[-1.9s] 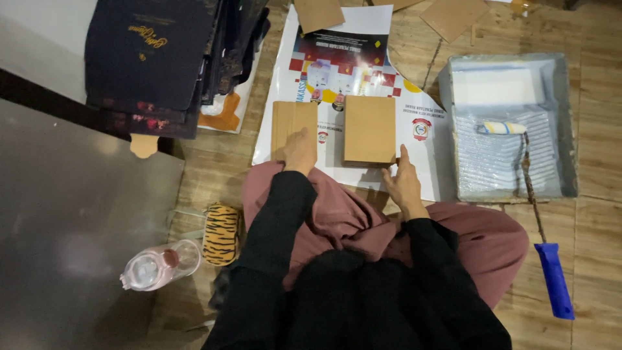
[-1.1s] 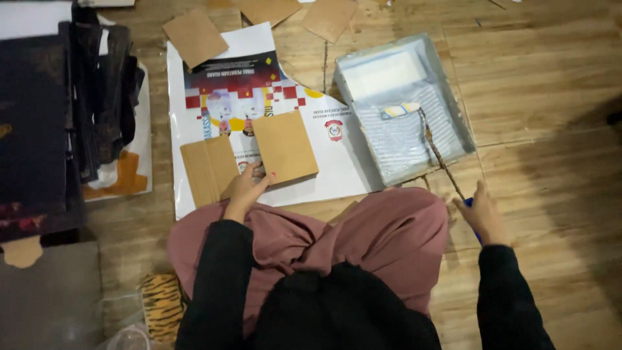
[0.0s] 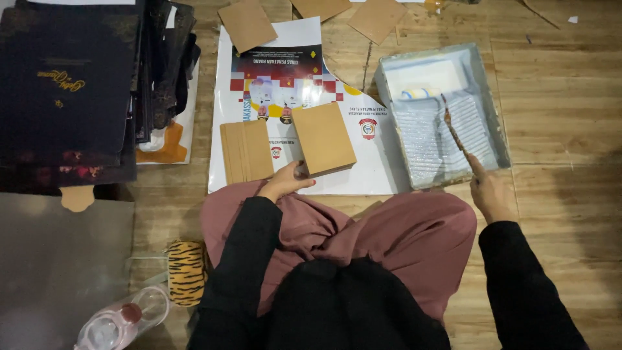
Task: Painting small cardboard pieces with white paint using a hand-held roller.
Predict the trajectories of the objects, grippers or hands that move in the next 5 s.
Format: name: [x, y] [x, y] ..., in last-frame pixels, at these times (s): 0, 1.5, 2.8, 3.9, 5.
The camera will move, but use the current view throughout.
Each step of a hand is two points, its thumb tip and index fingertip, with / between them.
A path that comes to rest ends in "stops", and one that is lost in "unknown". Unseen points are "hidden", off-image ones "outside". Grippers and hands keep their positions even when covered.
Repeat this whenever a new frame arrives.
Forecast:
paint roller with blue handle: [465, 151] [472, 175] [385, 187] [361, 159] [395, 224]
left hand: [311, 184]/[299, 165] [314, 177]/[302, 162] [315, 178]/[304, 167] [296, 169]/[298, 166] [266, 158]/[264, 151]
right hand: [477, 181]/[470, 156] [489, 204]/[479, 178] [411, 217]/[401, 190] [383, 189]/[369, 160] [424, 267]/[406, 225]

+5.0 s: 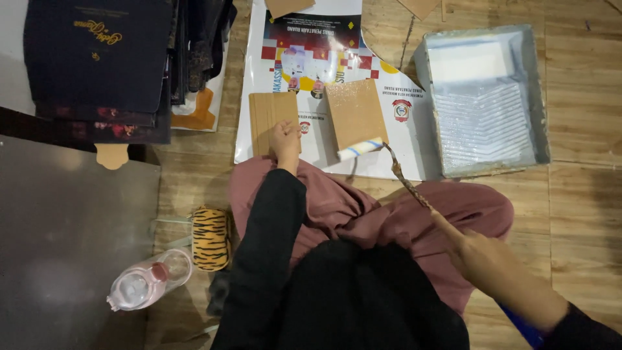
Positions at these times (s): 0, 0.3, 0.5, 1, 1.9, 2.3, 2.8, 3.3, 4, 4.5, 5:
paint roller with blue handle: [428, 206] [449, 202] [436, 174] [436, 164] [417, 120] [402, 154] [438, 212] [398, 156] [523, 168] [504, 169] [504, 169]
left hand: [292, 130]/[290, 122] [291, 131]/[290, 122] [290, 131]/[289, 121] [293, 130]/[292, 121] [297, 129]/[293, 120] [300, 127]/[296, 120] [300, 128]/[295, 120] [294, 129]/[291, 120] [323, 147]/[329, 130] [329, 155]/[331, 129] [325, 155]/[331, 133]
right hand: [450, 252]/[436, 209] [474, 251]/[455, 204] [453, 207]/[441, 175] [451, 195]/[438, 162] [430, 155]/[423, 126] [419, 193]/[410, 160] [461, 260]/[446, 213] [412, 196]/[405, 156] [525, 204]/[537, 187] [400, 127]/[398, 121] [394, 133]/[386, 129]

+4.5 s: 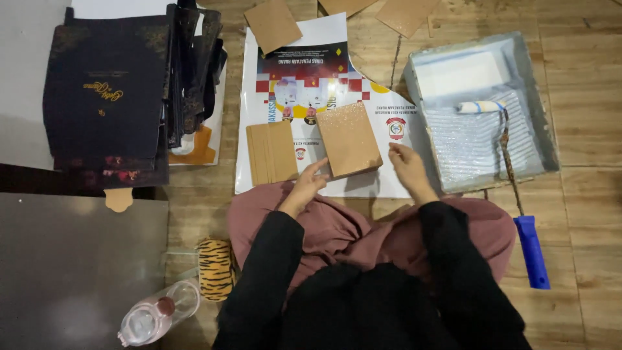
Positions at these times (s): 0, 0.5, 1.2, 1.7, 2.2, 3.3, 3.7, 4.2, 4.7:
brown cardboard piece: [349, 138] [349, 143] [339, 143] [336, 143] [333, 93] [335, 67] stops
left hand: [324, 186]/[326, 160] [321, 186]/[326, 164] [310, 167]/[310, 160] [308, 163]/[307, 157] [308, 124]/[305, 118] [326, 178]/[323, 165] [331, 184]/[324, 168] stops
right hand: [392, 153]/[391, 147] [387, 160]/[379, 156] [378, 161]/[372, 159] [375, 160]/[368, 160] [387, 146]/[377, 145] [384, 167]/[380, 159] [380, 174]/[377, 166] [388, 168]/[386, 160] [377, 173]/[379, 161]

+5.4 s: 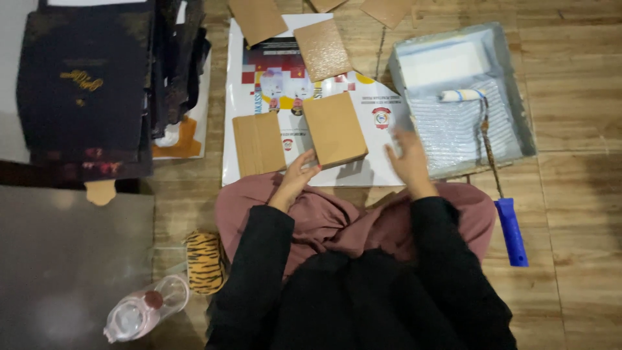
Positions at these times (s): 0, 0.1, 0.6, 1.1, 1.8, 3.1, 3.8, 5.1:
paint roller with blue handle: [494, 167] [494, 167] [491, 170] [548, 215] [497, 152] [408, 204] [409, 199] [385, 190]
left hand: [321, 166]/[312, 150] [319, 167]/[309, 151] [317, 170]/[312, 154] [318, 169]/[314, 154] [316, 168]/[313, 156] [324, 171]/[321, 173] [321, 171]/[320, 172] [286, 156]/[282, 150]
right hand: [387, 146]/[394, 132] [439, 137]/[450, 122] [490, 194]/[501, 170] [586, 250]/[566, 219] [507, 169]/[495, 145] [448, 246]/[422, 212] [445, 240]/[421, 205] [414, 223]/[393, 193]

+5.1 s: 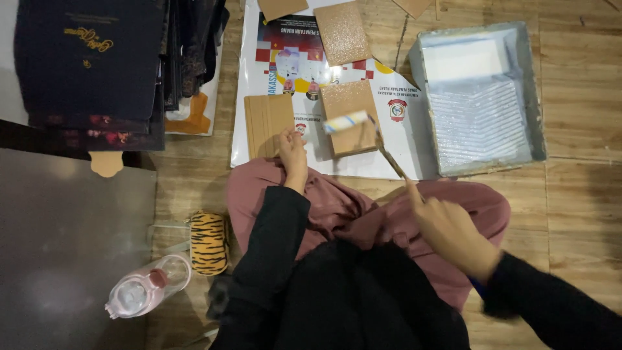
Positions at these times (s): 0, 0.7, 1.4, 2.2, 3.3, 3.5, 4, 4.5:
paint roller with blue handle: [404, 177] [415, 205] [442, 201] [422, 172] [411, 137] [430, 183] [407, 124] [533, 149]
left hand: [298, 134]/[293, 128] [297, 133]/[294, 126] [296, 134]/[294, 126] [296, 132]/[291, 126] [296, 134]/[294, 125] [298, 131]/[296, 124] [297, 134]/[291, 126] [320, 140]/[323, 132]
right hand: [432, 213]/[413, 181] [441, 243]/[426, 205] [474, 248]/[455, 204] [445, 206]/[427, 175] [426, 166]/[420, 137] [456, 217]/[440, 179] [427, 154]/[413, 127] [536, 178]/[545, 150]

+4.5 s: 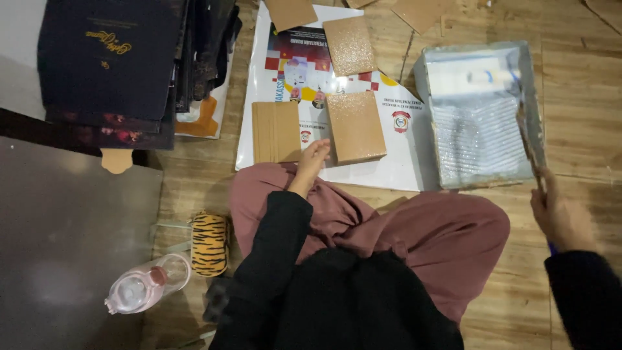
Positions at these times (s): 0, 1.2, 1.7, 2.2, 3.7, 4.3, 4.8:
paint roller with blue handle: [534, 165] [497, 169] stops
brown cardboard piece: [356, 126] [353, 123] [355, 122] [354, 122] [304, 61] stops
left hand: [325, 149]/[329, 142] [332, 150]/[329, 141] [333, 151]/[329, 140] [323, 149]/[322, 140] [288, 91]/[284, 86] [359, 155]/[363, 148] [422, 190]/[419, 179]
right hand: [537, 194]/[546, 167] [386, 153]/[384, 148] [387, 148]/[384, 145] [389, 146]/[382, 145] [390, 138]/[382, 135] [433, 129]/[402, 122] [469, 145]/[434, 121]

